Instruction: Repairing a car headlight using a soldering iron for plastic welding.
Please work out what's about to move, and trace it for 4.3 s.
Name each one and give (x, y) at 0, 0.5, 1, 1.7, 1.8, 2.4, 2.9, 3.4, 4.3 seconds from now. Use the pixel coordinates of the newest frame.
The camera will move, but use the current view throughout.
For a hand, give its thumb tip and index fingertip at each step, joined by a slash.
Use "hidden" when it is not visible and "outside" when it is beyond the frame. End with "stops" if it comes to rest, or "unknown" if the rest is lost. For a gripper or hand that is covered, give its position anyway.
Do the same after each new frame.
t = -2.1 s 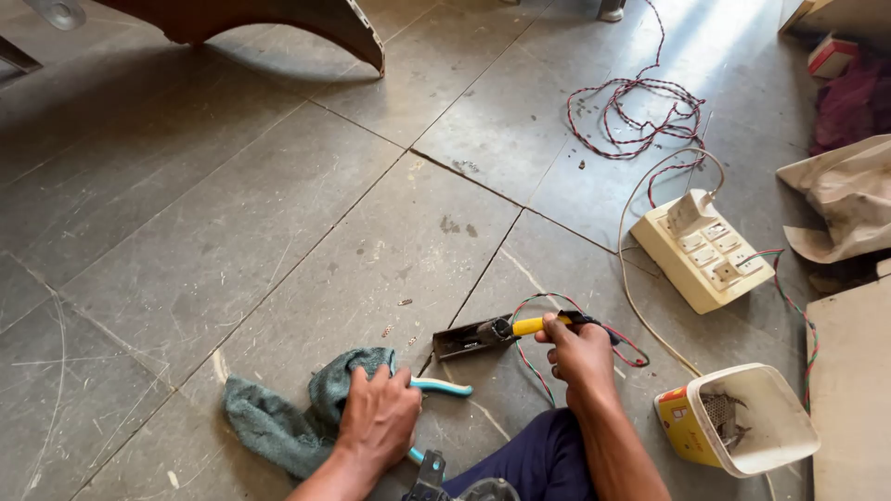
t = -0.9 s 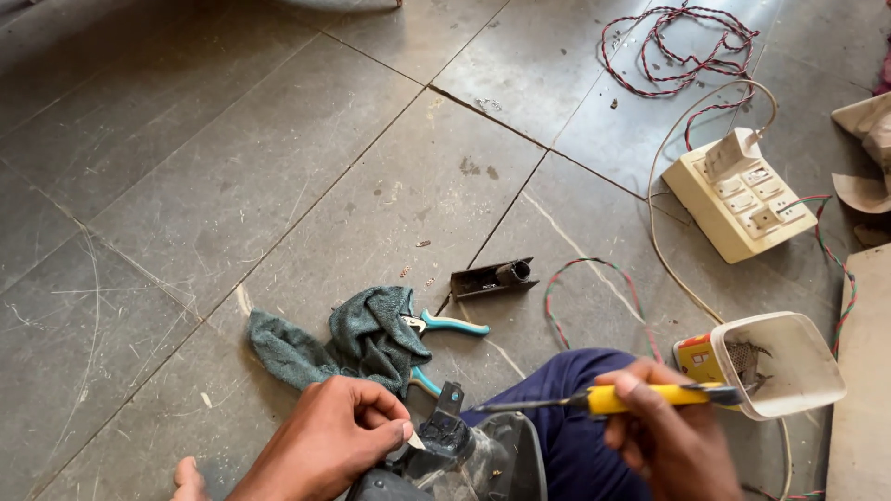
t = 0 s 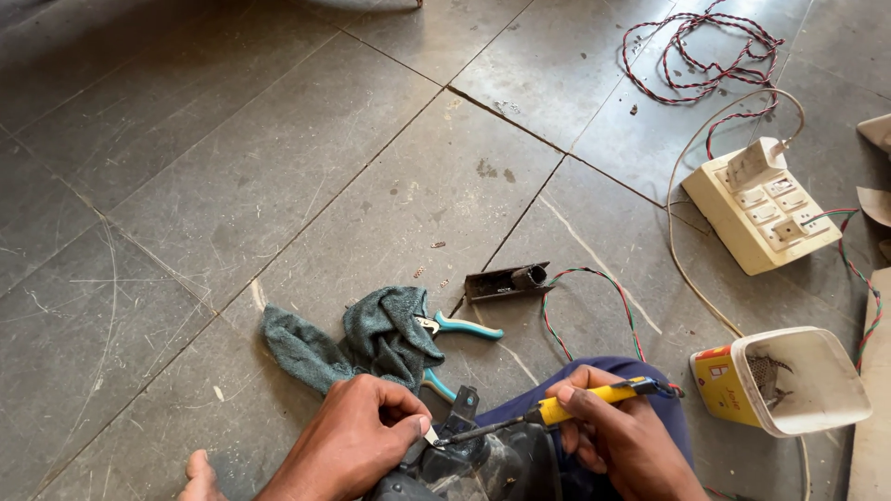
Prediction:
yellow soldering iron: (560, 409) (555, 400) (553, 398) (549, 392) (549, 388) (539, 375) stops
right hand: (567, 387)/(559, 403) (555, 386)/(551, 395) (553, 386)/(545, 393) (547, 383)/(540, 386) (545, 378)/(539, 384) (536, 361)/(536, 369) stops

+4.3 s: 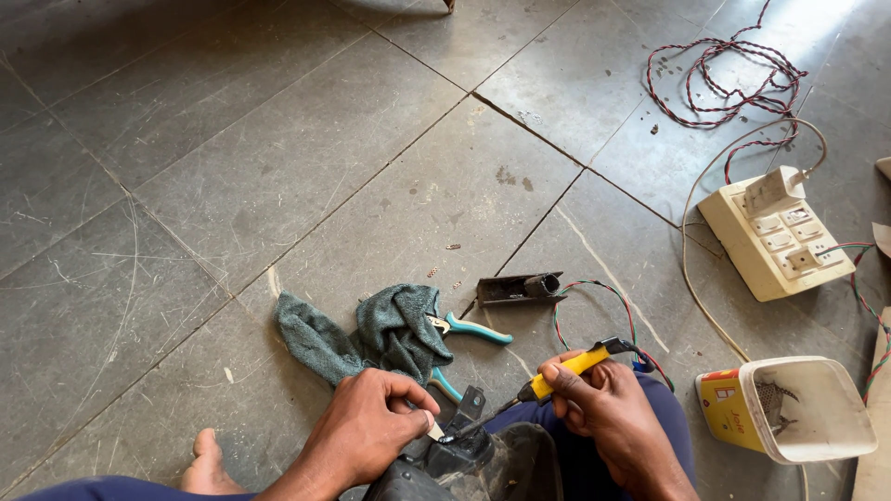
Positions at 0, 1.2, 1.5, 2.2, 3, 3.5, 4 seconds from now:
yellow soldering iron: (550, 383) (552, 388) (552, 389) (563, 416) (567, 478) (561, 495) (561, 490)
right hand: (550, 368)/(546, 378) (550, 374)/(545, 380) (551, 377)/(548, 385) (562, 404)/(563, 410) (589, 455)/(586, 446) (574, 478)/(557, 487) (574, 473)/(557, 484)

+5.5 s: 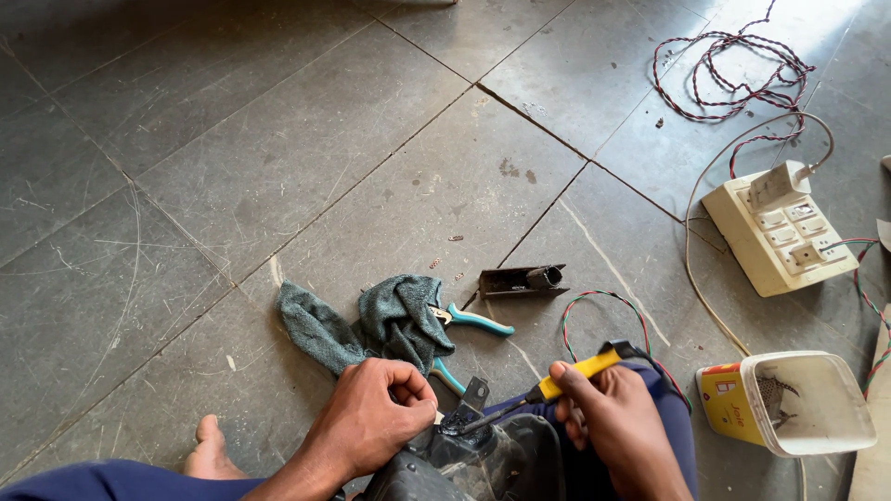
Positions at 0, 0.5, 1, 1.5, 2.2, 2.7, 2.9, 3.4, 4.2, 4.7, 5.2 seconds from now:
yellow soldering iron: (558, 384) (568, 376) (551, 361) (560, 373) (570, 486) (572, 480) (586, 477) (566, 486) (582, 453) (561, 384) (545, 359)
small pale plastic filler piece: (439, 417) (440, 419) (441, 418) (442, 412) (439, 410) (439, 411) (443, 412) (440, 410) (441, 409) (439, 408) (433, 393)
left hand: (431, 405)/(426, 412) (431, 408)/(426, 415) (435, 406)/(430, 409) (434, 401)/(429, 405) (434, 399)/(428, 404) (432, 401)/(426, 408) (434, 402)/(428, 407) (434, 398)/(427, 403) (435, 398)/(429, 403) (431, 399)/(426, 403) (429, 384)/(425, 394)
right hand: (558, 366)/(563, 394) (572, 357)/(578, 391) (547, 343)/(564, 386) (560, 354)/(564, 386) (592, 479)/(595, 471) (580, 474)/(589, 471) (600, 472)/(597, 466) (573, 488)/(586, 473) (598, 442)/(588, 441) (566, 366)/(566, 392) (544, 338)/(549, 372)

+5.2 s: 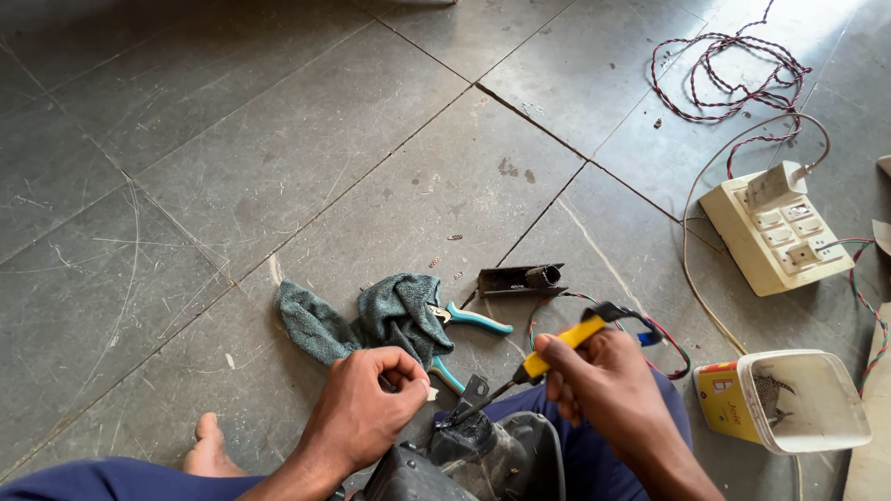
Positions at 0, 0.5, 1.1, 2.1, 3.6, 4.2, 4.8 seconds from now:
yellow soldering iron: (542, 360) (498, 345) (547, 371) (560, 366) (575, 376) (578, 376) (572, 385)
small pale plastic filler piece: (430, 394) (418, 375) (423, 375) (427, 377) (443, 383) (441, 385) (432, 380)
left hand: (426, 385)/(422, 395) (415, 366)/(408, 380) (420, 364)/(411, 379) (424, 369)/(415, 379) (439, 373)/(430, 383) (433, 377)/(428, 383) (423, 375)/(419, 380)
right hand: (541, 339)/(546, 374) (490, 318)/(523, 357) (548, 344)/(559, 394) (565, 345)/(561, 380) (575, 351)/(573, 374) (581, 355)/(574, 372) (578, 365)/(571, 381)

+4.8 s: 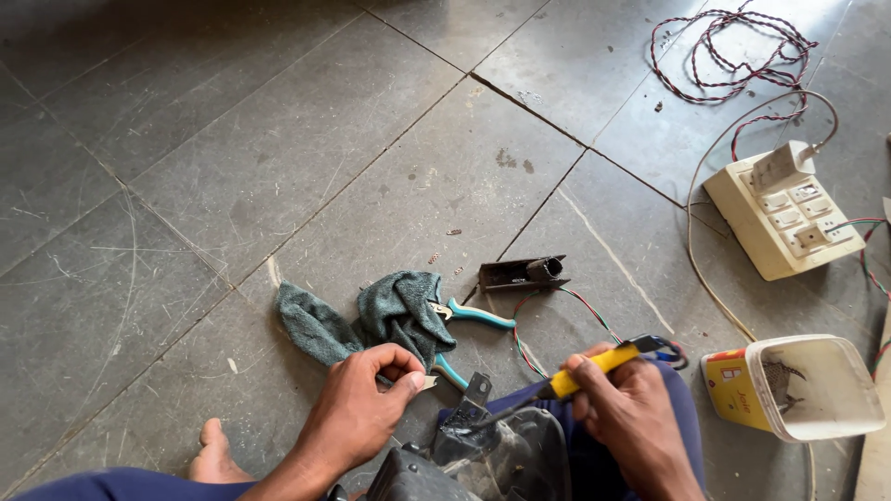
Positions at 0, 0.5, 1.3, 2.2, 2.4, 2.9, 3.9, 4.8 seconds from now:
yellow soldering iron: (571, 380) (568, 378) (617, 371) (667, 371) stops
grey-green cloth rag: (377, 323) (377, 323) (404, 334) (455, 312) (453, 311) (450, 311) (424, 315) (441, 322)
small pale plastic filler piece: (429, 381) (278, 389) hidden (292, 389) (292, 389) (292, 389) (292, 389) hidden
left hand: (421, 376)/(417, 381) (268, 374)/(269, 378) (364, 315)/(356, 314) (456, 417)/(446, 383) (458, 414)/(451, 379) (455, 414)/(447, 383) (459, 414)/(449, 369) (418, 414)/(448, 408)
right hand: (577, 360)/(570, 377) (576, 358)/(568, 379) (625, 356)/(610, 369) (695, 365)/(668, 362) (697, 364)/(668, 362) (694, 363)/(668, 362) (696, 365)/(670, 364) (701, 368)/(672, 365)

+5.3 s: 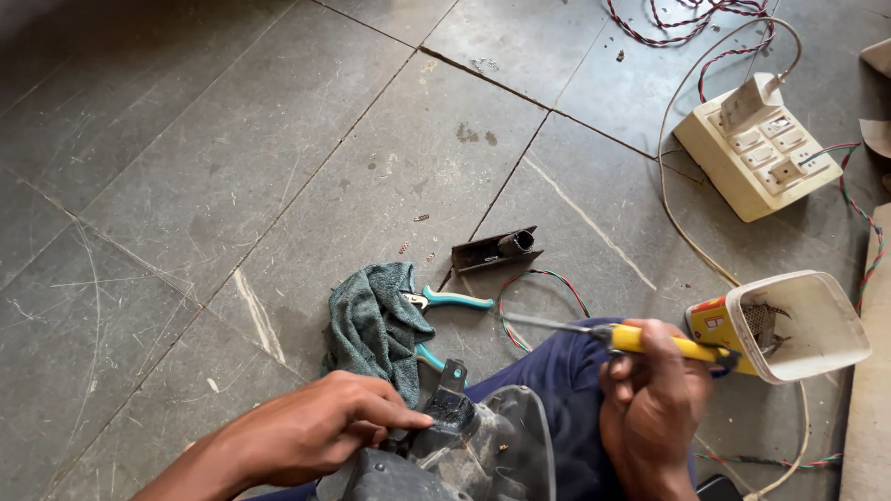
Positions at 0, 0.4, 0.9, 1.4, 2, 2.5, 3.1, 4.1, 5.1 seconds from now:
yellow soldering iron: (631, 338) (553, 351) (535, 349) (540, 356) (532, 348) (545, 350) (541, 368) (645, 239) (661, 243)
grey-green cloth rag: (376, 331) (376, 331) (376, 331) (379, 343) (381, 342) (373, 343) (403, 316) (374, 323) (369, 305)
left hand: (369, 442)/(429, 428) (308, 420)/(314, 415) (318, 378)/(321, 368) (348, 350)/(323, 325) (342, 337)/(334, 330) (326, 326)/(329, 330) (415, 383)/(409, 361) (420, 440)/(426, 428) (461, 362)/(450, 370)
right hand: (656, 329)/(634, 332) (559, 322)/(558, 356) (532, 327)/(544, 366) (534, 338)/(544, 374) (525, 330)/(539, 366) (542, 330)/(551, 366) (545, 345)/(547, 383) (657, 220)/(648, 235) (681, 230)/(670, 237)

